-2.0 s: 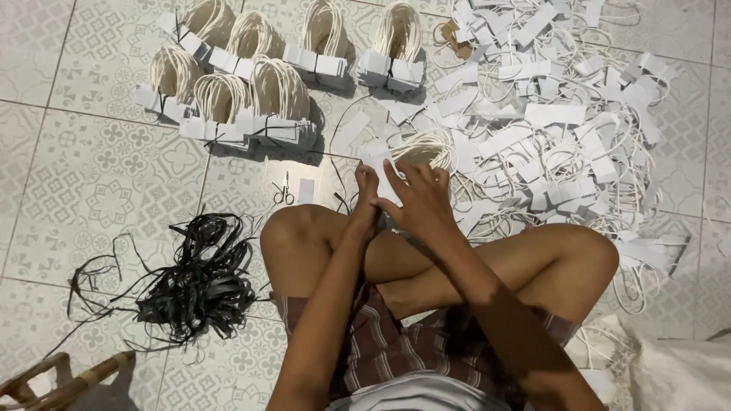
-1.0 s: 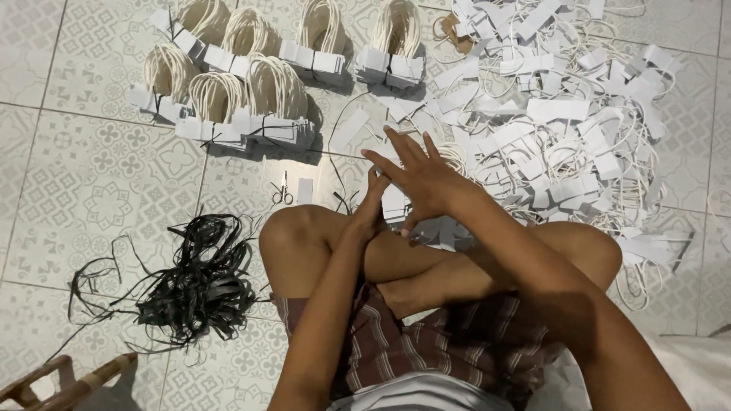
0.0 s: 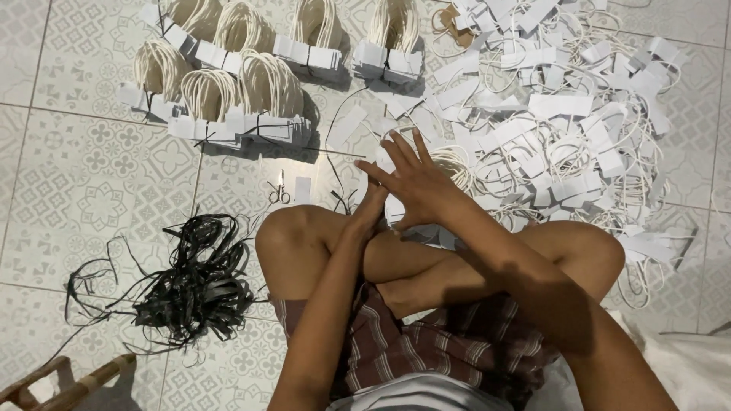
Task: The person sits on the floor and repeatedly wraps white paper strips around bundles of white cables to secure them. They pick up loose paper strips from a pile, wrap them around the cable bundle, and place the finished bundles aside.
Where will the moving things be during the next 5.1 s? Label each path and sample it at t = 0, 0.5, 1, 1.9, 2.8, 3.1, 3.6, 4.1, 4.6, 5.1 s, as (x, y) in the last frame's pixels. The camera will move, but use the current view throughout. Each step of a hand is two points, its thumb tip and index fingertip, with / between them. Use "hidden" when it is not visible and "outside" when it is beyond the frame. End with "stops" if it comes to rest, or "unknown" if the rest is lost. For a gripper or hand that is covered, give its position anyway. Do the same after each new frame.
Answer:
untied bundle of white cord loops with paper tabs: (413, 175) (416, 174) (422, 172) (416, 164) (403, 168) (414, 190) (414, 195) (428, 193) (426, 184) (406, 160)
left hand: (390, 169)/(370, 164) (370, 185)/(359, 177) (371, 175)/(363, 169) (381, 169)/(362, 161) (376, 169)/(389, 176) (360, 178)/(386, 178) (352, 186)/(387, 185) (400, 230)/(390, 189) (401, 176)/(403, 181) (383, 171)/(401, 171)
right hand: (400, 234)/(359, 162) (396, 230)/(355, 158) (365, 214)/(366, 136) (351, 187)/(392, 136) (413, 177)/(416, 160) (480, 167)/(484, 150) (498, 174)/(468, 160) (477, 180)/(459, 170) (461, 185)/(452, 177) (381, 202)/(396, 167)

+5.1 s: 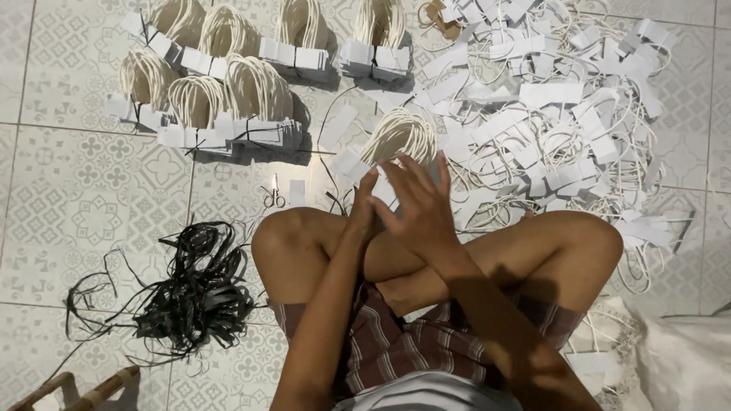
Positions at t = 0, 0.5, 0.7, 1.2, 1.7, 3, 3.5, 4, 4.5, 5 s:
untied bundle of white cord loops with paper tabs: (391, 154) (391, 153) (390, 154) (352, 154) (349, 153) (365, 160) (383, 157) (392, 148) (387, 153) (383, 151)
white cord loop with paper strip: hidden hidden hidden hidden hidden (457, 168) (435, 178) (372, 170) (374, 175) (369, 173)
left hand: (370, 167)/(389, 166) (352, 169)/(386, 166) (357, 164)/(385, 162) (342, 157)/(348, 156) (336, 157)/(332, 159) (351, 163)/(359, 159) (367, 168)/(349, 158) (368, 170)/(347, 163) (365, 168)/(350, 162) (359, 166)/(349, 152)
right hand: (367, 197)/(379, 161) (362, 192)/(359, 149) (368, 195)/(356, 151) (414, 180)/(412, 160) (444, 185)/(434, 172) (452, 182)/(447, 178) (434, 201)/(451, 170) (374, 193)/(382, 164) (366, 198)/(375, 168) (366, 193)/(372, 167)

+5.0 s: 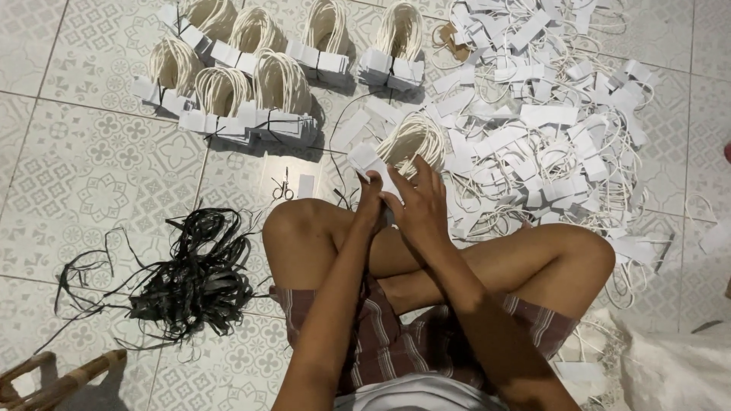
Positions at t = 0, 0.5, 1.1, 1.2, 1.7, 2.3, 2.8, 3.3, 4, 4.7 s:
untied bundle of white cord loops with paper tabs: (397, 156) (401, 157) (392, 161) (393, 164) (386, 163) (386, 160) (401, 172) (403, 182) (408, 174) (409, 168)
white cord loop with paper strip: hidden hidden hidden hidden (450, 197) (465, 189) (435, 207) (379, 210) (368, 210) (394, 163)
left hand: (375, 169)/(362, 158) (378, 166)/(368, 163) (385, 162)/(382, 159) (384, 162)/(373, 158) (375, 162)/(381, 169) (381, 164)/(371, 158) (409, 178)/(367, 158) (402, 179)/(367, 163) (399, 184)/(373, 163) (394, 175)/(369, 163)
right hand: (380, 192)/(389, 168) (384, 198)/(389, 171) (474, 180)/(474, 165) (477, 198)/(476, 193) (466, 189)/(463, 186) (514, 172)/(507, 170) (478, 166)/(469, 164) (395, 188)/(399, 158) (410, 178)/(395, 184) (387, 194)/(387, 162)

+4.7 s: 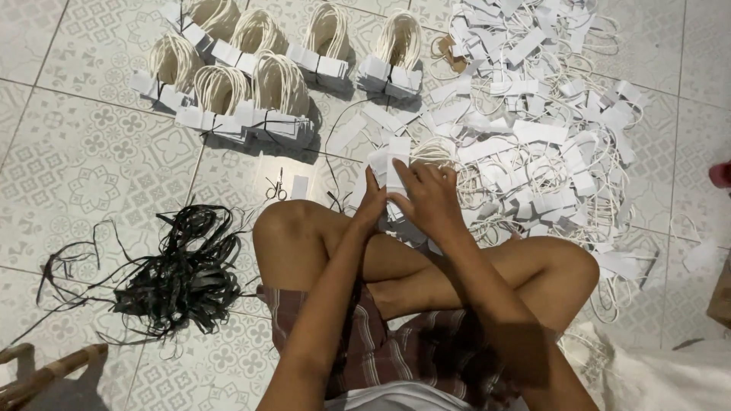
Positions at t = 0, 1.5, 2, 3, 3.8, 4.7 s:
untied bundle of white cord loops with paper tabs: (413, 169) (409, 174) (425, 194) (428, 192) (422, 176) (381, 166)
left hand: (398, 176)/(372, 162) (387, 179)/(370, 169) (425, 194)/(399, 161) (423, 191)/(392, 166) (419, 180)/(385, 165) (371, 169)/(367, 173)
right hand: (391, 194)/(393, 162) (402, 190)/(398, 182) (447, 180)/(449, 176) (466, 172)/(466, 167) (397, 206)/(412, 166) (479, 213)/(478, 200)

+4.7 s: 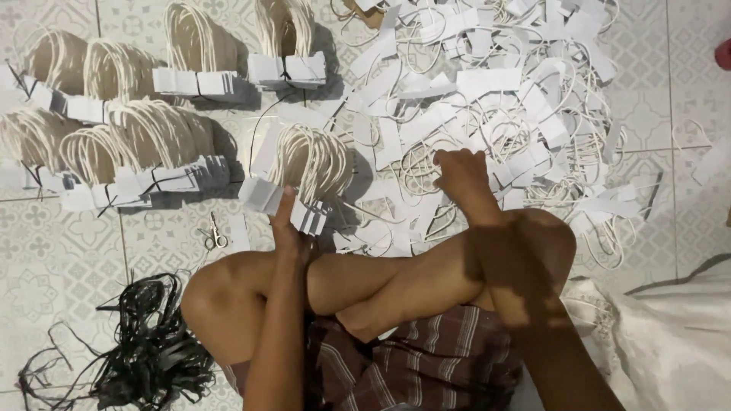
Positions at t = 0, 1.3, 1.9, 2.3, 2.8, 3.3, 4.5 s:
untied bundle of white cord loops with paper tabs: (300, 177) (296, 173) (274, 172) (234, 187) (234, 183) (241, 180) (267, 167)
small bunch of white cord loops with paper strips: hidden (420, 107) (391, 96) (385, 118) (365, 133) (338, 139) (366, 169)
left hand: (287, 187)/(289, 188) (281, 187)/(299, 185) (253, 188)/(272, 178) (215, 189)/(225, 194) (219, 185)/(228, 190) (223, 188)/(244, 183) (253, 180)/(265, 176)
right hand: (440, 182)/(436, 166) (450, 108)/(447, 86) (400, 134)/(397, 126) (367, 162)/(367, 148) (374, 116)/(379, 89) (319, 145)/(327, 120) (377, 144)/(376, 155)

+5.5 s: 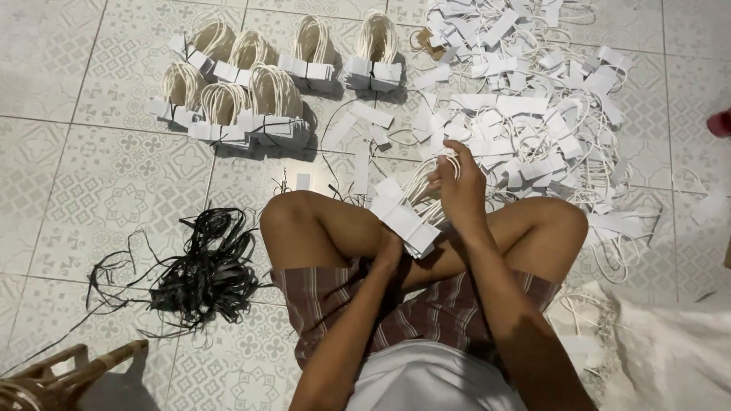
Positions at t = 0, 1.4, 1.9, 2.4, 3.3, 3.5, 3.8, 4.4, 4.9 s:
untied bundle of white cord loops with paper tabs: (413, 200) (415, 197) (417, 192) (419, 188) (414, 185) (417, 183) (418, 180) (416, 183) (413, 184)
small bunch of white cord loops with paper strips: (413, 219) (414, 209) (412, 207) (409, 203) (399, 199) (402, 200) (406, 200) (401, 208) (397, 205)
left hand: (407, 221)/(392, 209) (412, 216)/(383, 190) (409, 218)/(380, 191) (411, 219)/(380, 192) (402, 210)/(370, 194) (405, 212)/(371, 198) (407, 209)/(372, 201) (395, 219)/(404, 229) (387, 209)/(395, 217)
right hand: (443, 159)/(444, 146) (407, 217)/(403, 186) (396, 213)/(401, 190) (394, 216)/(408, 185) (396, 210)/(396, 183) (396, 208)/(405, 189) (399, 204)/(403, 187) (391, 213)/(394, 187) (396, 212)/(395, 186)

